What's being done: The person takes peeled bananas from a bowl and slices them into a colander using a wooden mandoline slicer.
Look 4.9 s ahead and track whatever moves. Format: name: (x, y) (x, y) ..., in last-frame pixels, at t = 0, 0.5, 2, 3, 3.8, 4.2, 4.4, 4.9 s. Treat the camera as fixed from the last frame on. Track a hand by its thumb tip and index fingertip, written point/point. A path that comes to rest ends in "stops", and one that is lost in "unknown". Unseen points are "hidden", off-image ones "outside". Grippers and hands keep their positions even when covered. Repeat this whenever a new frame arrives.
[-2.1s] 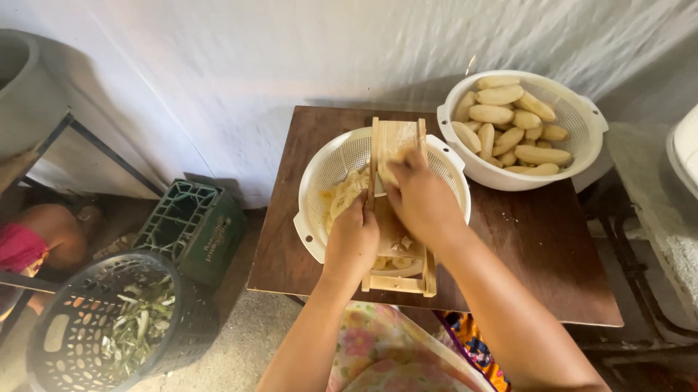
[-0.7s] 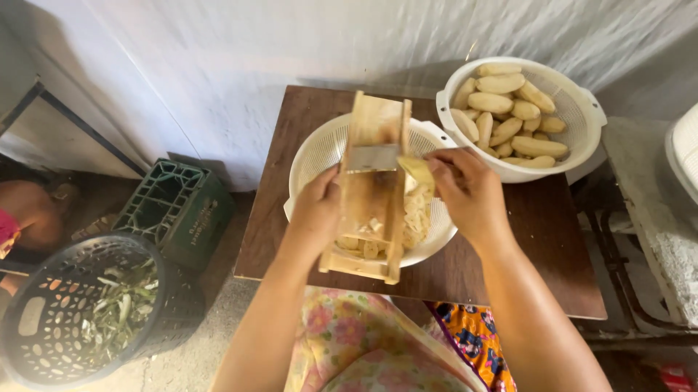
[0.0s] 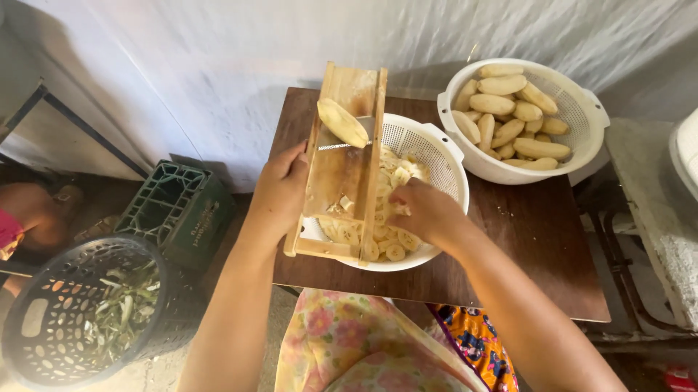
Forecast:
wooden mandoline slicer: (340, 163) (350, 180) (385, 193) (391, 193) (389, 193) (388, 186) (387, 190) (390, 195)
peeled banana: (342, 122) (354, 137) (375, 207) (378, 208) (378, 198) (378, 215) (380, 155) (379, 217)
left hand: (304, 158)/(309, 147) (314, 168)/(319, 156) (354, 194)/(356, 179) (357, 198)/(360, 181) (356, 192)/(357, 176) (355, 195)/(355, 175) (354, 196)/(357, 177) (358, 200)/(359, 181)
right hand: (390, 221)/(394, 203) (414, 208)/(411, 189) (372, 237)/(371, 190) (379, 234)/(374, 192) (382, 214)/(377, 182) (384, 240)/(377, 205) (379, 169)/(379, 143) (376, 245)/(380, 204)

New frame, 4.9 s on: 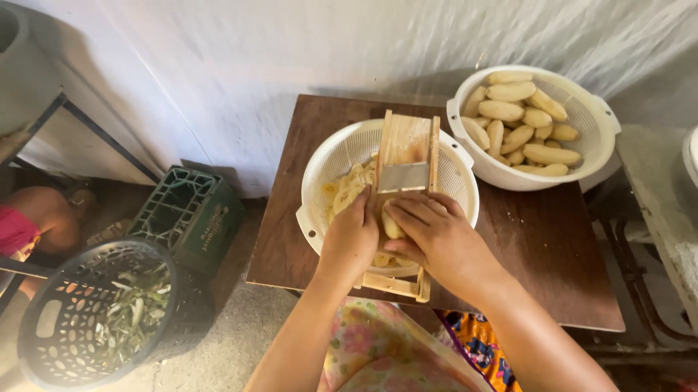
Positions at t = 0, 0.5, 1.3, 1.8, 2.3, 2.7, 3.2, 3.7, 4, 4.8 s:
wooden mandoline slicer: (401, 199) (401, 203) (399, 202) (403, 205) (363, 139) (409, 204) stops
peeled banana: (392, 221) (393, 209) (394, 158) (409, 151) (514, 143) (466, 171) (403, 209) (402, 195) (405, 197) (414, 158)
left hand: (370, 204)/(371, 185) (370, 208)/(371, 188) (368, 204)/(371, 187) (372, 207)/(371, 187) (334, 171)/(359, 172) (390, 198)/(389, 192) (379, 200)/(381, 188) (381, 200)/(387, 190) (380, 199)/(383, 187) (384, 202)/(389, 193)
right hand: (388, 248)/(393, 208) (396, 231)/(396, 199) (394, 173)/(394, 151) (408, 161)/(410, 138) (562, 135)/(522, 132) (481, 173)/(472, 159) (402, 229)/(400, 194) (406, 207)/(400, 183) (411, 212)/(405, 183) (414, 172)/(411, 149)

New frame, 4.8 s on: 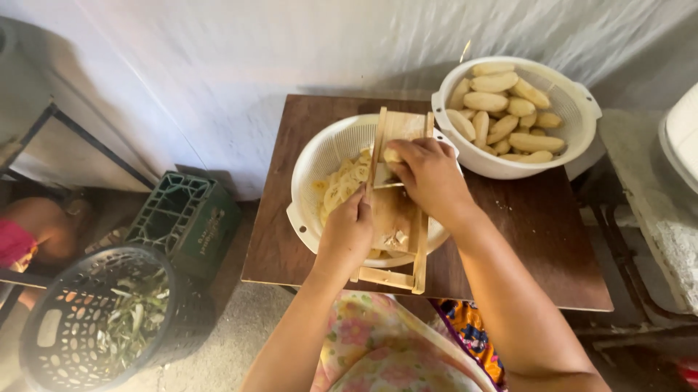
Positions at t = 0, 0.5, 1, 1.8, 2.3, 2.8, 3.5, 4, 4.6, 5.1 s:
wooden mandoline slicer: (395, 199) (397, 200) (395, 204) (392, 202) (391, 205) (393, 207) (394, 213) (394, 212) (368, 168) (363, 176)
peeled banana: (392, 155) (395, 154) (397, 160) (394, 205) (385, 213) (384, 217) (391, 160) (393, 163) (459, 152) (438, 190)
left hand: (366, 199)/(371, 190) (366, 201)/(371, 192) (365, 205)/(369, 193) (361, 205)/(366, 196) (361, 206)/(363, 192) (362, 210)/(364, 196) (364, 213)/(366, 204) (371, 209)/(371, 199) (340, 181)/(360, 189) (336, 179)/(367, 182)
right hand: (392, 168)/(388, 146) (394, 168)/(391, 149) (396, 173)/(394, 152) (399, 217)/(394, 191) (397, 222)/(390, 200) (397, 237)/(386, 213) (392, 165)/(394, 156) (398, 162)/(399, 151) (485, 155)/(464, 149) (455, 172)/(435, 176)

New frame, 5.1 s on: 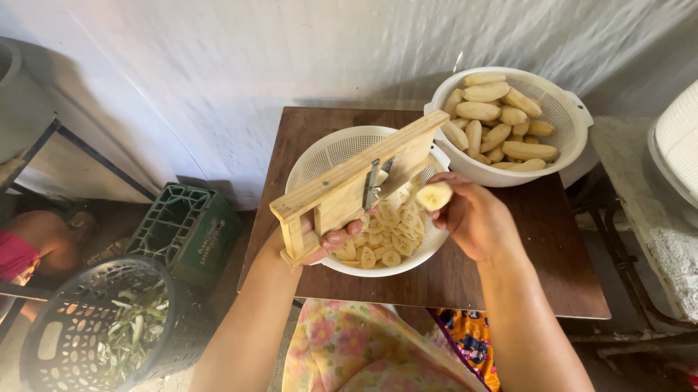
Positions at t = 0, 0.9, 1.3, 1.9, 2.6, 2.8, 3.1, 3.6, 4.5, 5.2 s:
wooden mandoline slicer: (358, 183) (378, 198) (385, 196) (384, 196) (385, 193) (385, 194) (387, 194) (361, 170) (371, 185) (367, 181)
peeled banana: (434, 196) hidden hidden (368, 198) (369, 166) (370, 157) (374, 194) (456, 125) hidden hidden
left hand: (331, 186)/(363, 189) (358, 204)/(350, 197) (367, 195)/(364, 213) (357, 206)/(350, 188) (357, 199)/(349, 180) (356, 200)/(351, 183) (356, 201)/(350, 182) (327, 177)/(342, 177) (348, 206)/(364, 210) (350, 200)/(366, 203)
right hand: (451, 178)/(431, 182) (430, 200)/(433, 175) (434, 192)/(438, 183) (375, 209)/(366, 188) (385, 204)/(374, 183) (375, 164)/(369, 146) (386, 198)/(376, 178) (479, 129)/(464, 115) (384, 196)/(384, 201) (394, 203)/(390, 180)

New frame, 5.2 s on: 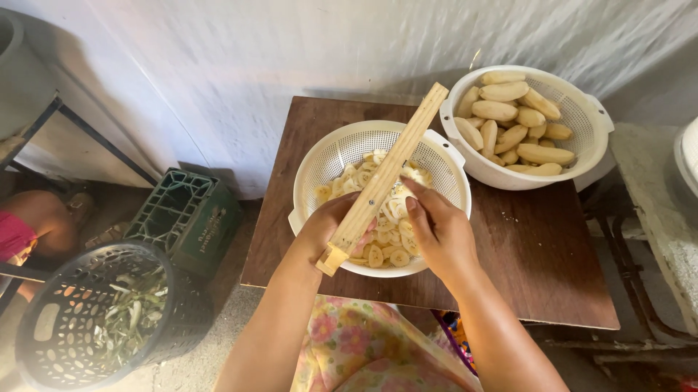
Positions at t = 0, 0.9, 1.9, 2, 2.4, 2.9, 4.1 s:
wooden mandoline slicer: (383, 179) (388, 178) (397, 200) (398, 202) (398, 196) (401, 194) (408, 195)
peeled banana: hidden hidden (412, 190) (406, 194) (389, 196) (389, 195) (397, 167)
left hand: (364, 196)/(380, 201) (361, 197)/(377, 194) (371, 207)/(365, 189) (373, 207)/(368, 188) (368, 203)/(368, 184) (370, 204)/(372, 184) (376, 205)/(373, 184)
right hand: (411, 202)/(407, 179) (415, 206)/(406, 182) (408, 200)/(410, 177) (401, 204)/(400, 182) (391, 208)/(390, 189) (395, 203)/(392, 186) (406, 171)/(400, 155)

